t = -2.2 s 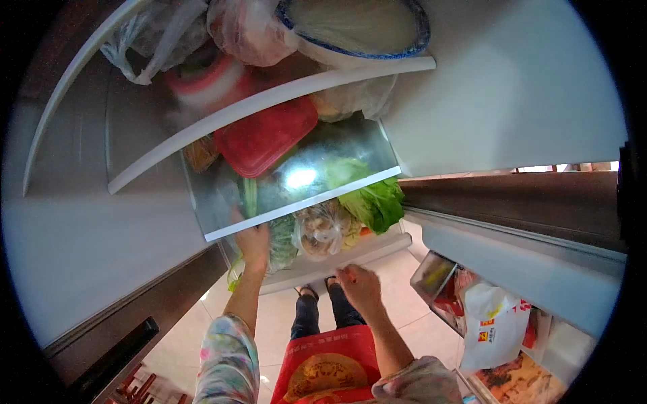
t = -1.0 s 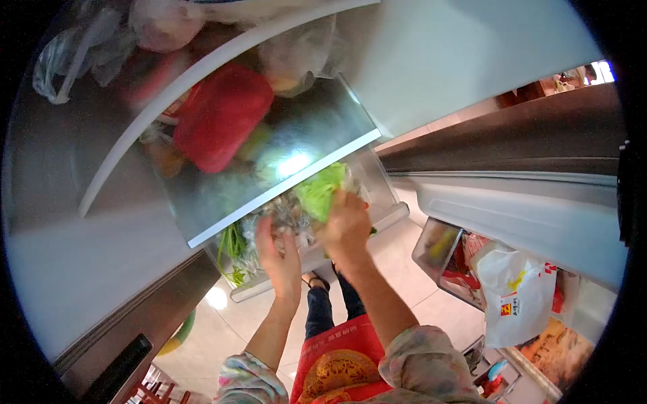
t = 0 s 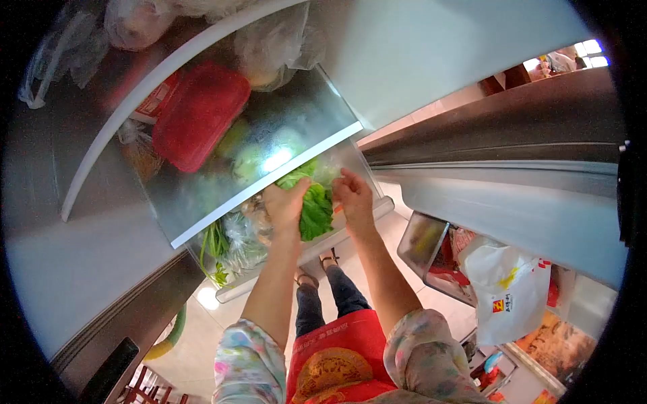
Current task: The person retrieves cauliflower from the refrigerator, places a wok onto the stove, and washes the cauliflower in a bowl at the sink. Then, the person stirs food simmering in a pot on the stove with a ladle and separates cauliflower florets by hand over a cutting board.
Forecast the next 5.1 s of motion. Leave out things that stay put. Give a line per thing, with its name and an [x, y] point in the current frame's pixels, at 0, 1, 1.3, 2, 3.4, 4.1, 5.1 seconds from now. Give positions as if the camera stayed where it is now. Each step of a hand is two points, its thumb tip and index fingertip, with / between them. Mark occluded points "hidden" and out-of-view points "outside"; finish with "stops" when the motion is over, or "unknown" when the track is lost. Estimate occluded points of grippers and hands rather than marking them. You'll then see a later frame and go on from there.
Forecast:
green leafy lettuce: [309, 202] [271, 222] [272, 217] [271, 191] [271, 191] [271, 191] hidden
clear plastic crisper drawer: [308, 245] [308, 245] [308, 245] [298, 228] [256, 225] [256, 225] hidden
left hand: [307, 178]/[281, 166] [262, 195]/[256, 188] [258, 194]/[254, 186] [292, 221]/[288, 208] outside unknown
right hand: [337, 183]/[339, 170] [295, 232]/[301, 207] [322, 222]/[321, 204] [296, 234]/[298, 234] [561, 279]/[558, 265] [513, 347]/[504, 331] outside

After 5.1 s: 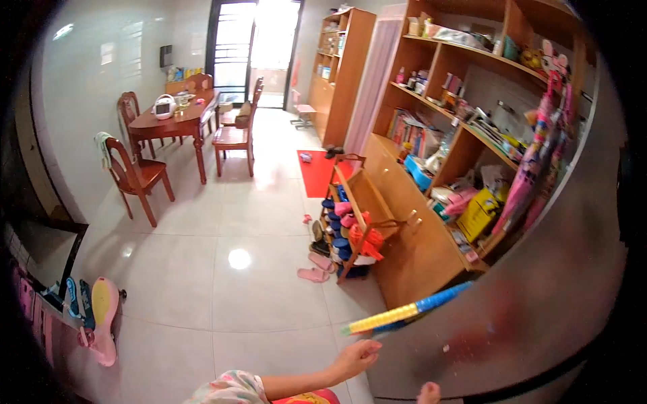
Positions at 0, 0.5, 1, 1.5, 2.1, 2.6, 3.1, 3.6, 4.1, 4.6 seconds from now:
left hand: [376, 355]/[378, 346] [301, 229]/[300, 227] [263, 175]/[262, 176] [291, 123]/[290, 123] [287, 103]/[283, 98] [289, 91]/[287, 88] [278, 83]/[276, 81] [276, 75]/[275, 73] [270, 73]/[268, 72] [262, 69]/[261, 68]
right hand: [426, 385]/[428, 383] [379, 253]/[380, 251] [319, 178]/[320, 179] [323, 142]/[326, 143] [306, 103]/[311, 100] [304, 94]/[308, 91] [289, 83]/[290, 80] [288, 76]/[290, 74] [279, 72]/[280, 70] [274, 68]/[275, 66]

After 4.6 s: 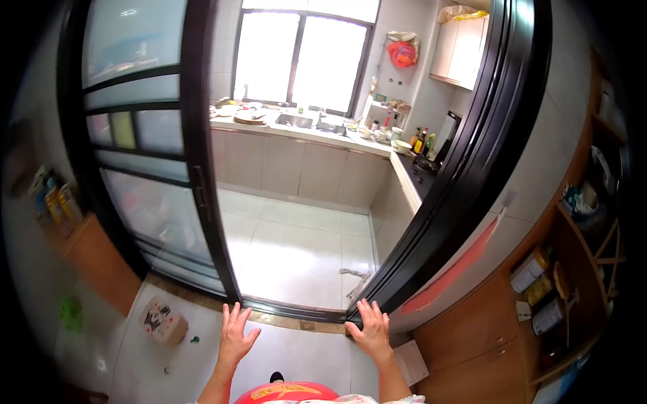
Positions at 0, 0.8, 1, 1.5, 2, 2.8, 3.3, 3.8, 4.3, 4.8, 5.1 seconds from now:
dark wok with steel handle: hidden hidden [292, 128] [292, 128] [292, 128] [292, 128] [293, 126] [295, 120] [292, 108] [294, 103] [313, 111]
long steel ladle: hidden hidden hidden [301, 130] [301, 130] [301, 130] [300, 128] [296, 125] [293, 117] [294, 113] [311, 115]
left hand: [259, 331]/[249, 312] [299, 189]/[295, 179] [295, 182]/[292, 174] [325, 148]/[325, 143] [337, 136]/[335, 132] [286, 122]/[283, 124] [288, 124]/[292, 127] [294, 117]/[294, 118] [288, 112]/[286, 112] [287, 106]/[286, 106] [297, 110]/[298, 111]
right hand: [347, 326]/[361, 303] [342, 193]/[348, 183] [340, 174]/[346, 166] [349, 150]/[354, 148] [351, 136]/[352, 135] [297, 123]/[297, 124] [309, 127]/[311, 126] [299, 121]/[298, 123] [298, 115]/[295, 117] [300, 114]/[297, 114] [309, 116]/[309, 117]

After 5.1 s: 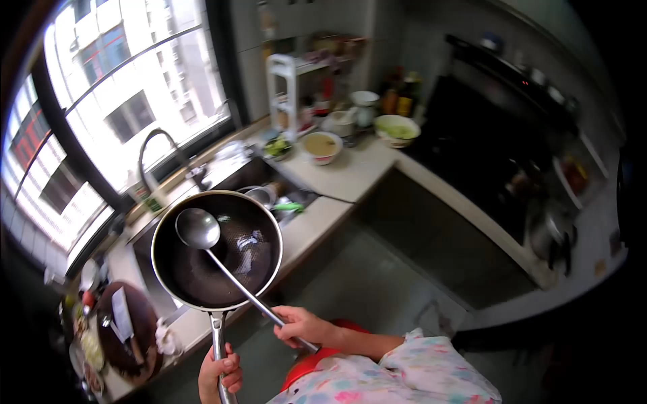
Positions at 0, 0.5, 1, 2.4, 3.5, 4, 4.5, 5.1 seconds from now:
dark wok with steel handle: [216, 250] [413, 158] [455, 131] [450, 123] [450, 123] [450, 123] hidden hidden
long steel ladle: [229, 275] [417, 173] [464, 140] [458, 134] hidden hidden hidden hidden
white bowl of cauliflower: [396, 130] [396, 130] [396, 130] [396, 130] [264, 197] [237, 200] [232, 187] [229, 190]
black chopstick: [338, 199] [338, 199] [338, 199] [338, 199] [320, 188] [331, 174] [325, 150] [325, 150]
left hand: [230, 362]/[227, 350] [406, 236]/[406, 227] [455, 154]/[455, 153] [395, 143]/[393, 142] [273, 228]/[260, 228] [239, 227]/[233, 226] [234, 211]/[225, 212] [223, 208]/[218, 209]
right hand: [279, 335]/[263, 318] [437, 229]/[430, 213] [471, 158]/[469, 156] [433, 157]/[431, 157] [335, 198]/[331, 190] [346, 175]/[341, 171] [245, 157]/[244, 146] [251, 181]/[246, 183]

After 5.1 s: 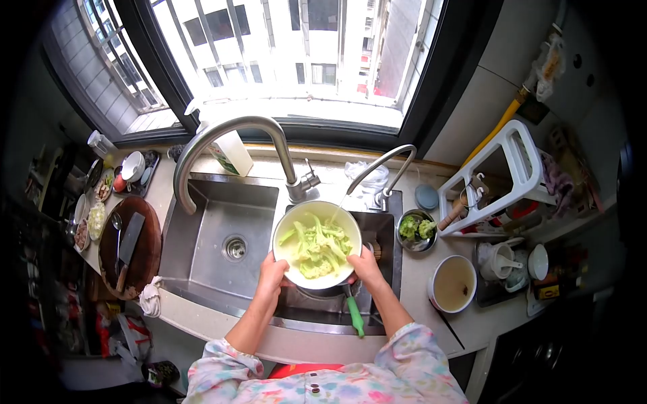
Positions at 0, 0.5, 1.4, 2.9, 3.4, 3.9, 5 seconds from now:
white bowl of cauliflower: [316, 244] [328, 241] [335, 238] [317, 245] [326, 249] [319, 252] [323, 239]
left hand: [287, 265]/[287, 249] [332, 248]/[335, 226] [342, 254]/[345, 230] [303, 263]/[300, 251] [304, 275]/[302, 257] [302, 279]/[296, 263] [291, 259]/[292, 241]
right hand: [349, 255]/[345, 245] [361, 263]/[365, 239] [357, 265]/[361, 248] [325, 207]/[318, 207] [327, 261]/[323, 239] [335, 254]/[334, 246] [356, 249]/[356, 239]

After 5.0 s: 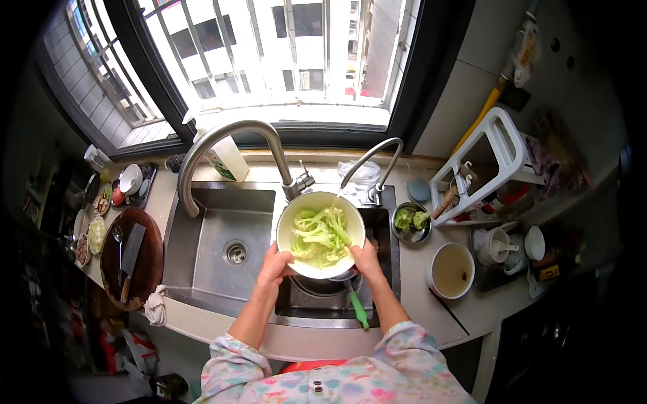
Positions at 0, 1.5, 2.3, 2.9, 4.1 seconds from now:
white bowl of cauliflower: [320, 235] [333, 236] [309, 246] [298, 256] [215, 252]
left hand: [292, 257]/[291, 240] [345, 252]/[329, 229] [286, 266]/[275, 243] [269, 276]/[267, 254] [242, 249]/[220, 233]
right hand: [354, 243]/[352, 234] [355, 266]/[362, 242] [368, 204]/[372, 202] [345, 231]/[351, 226] [223, 276]/[202, 246]

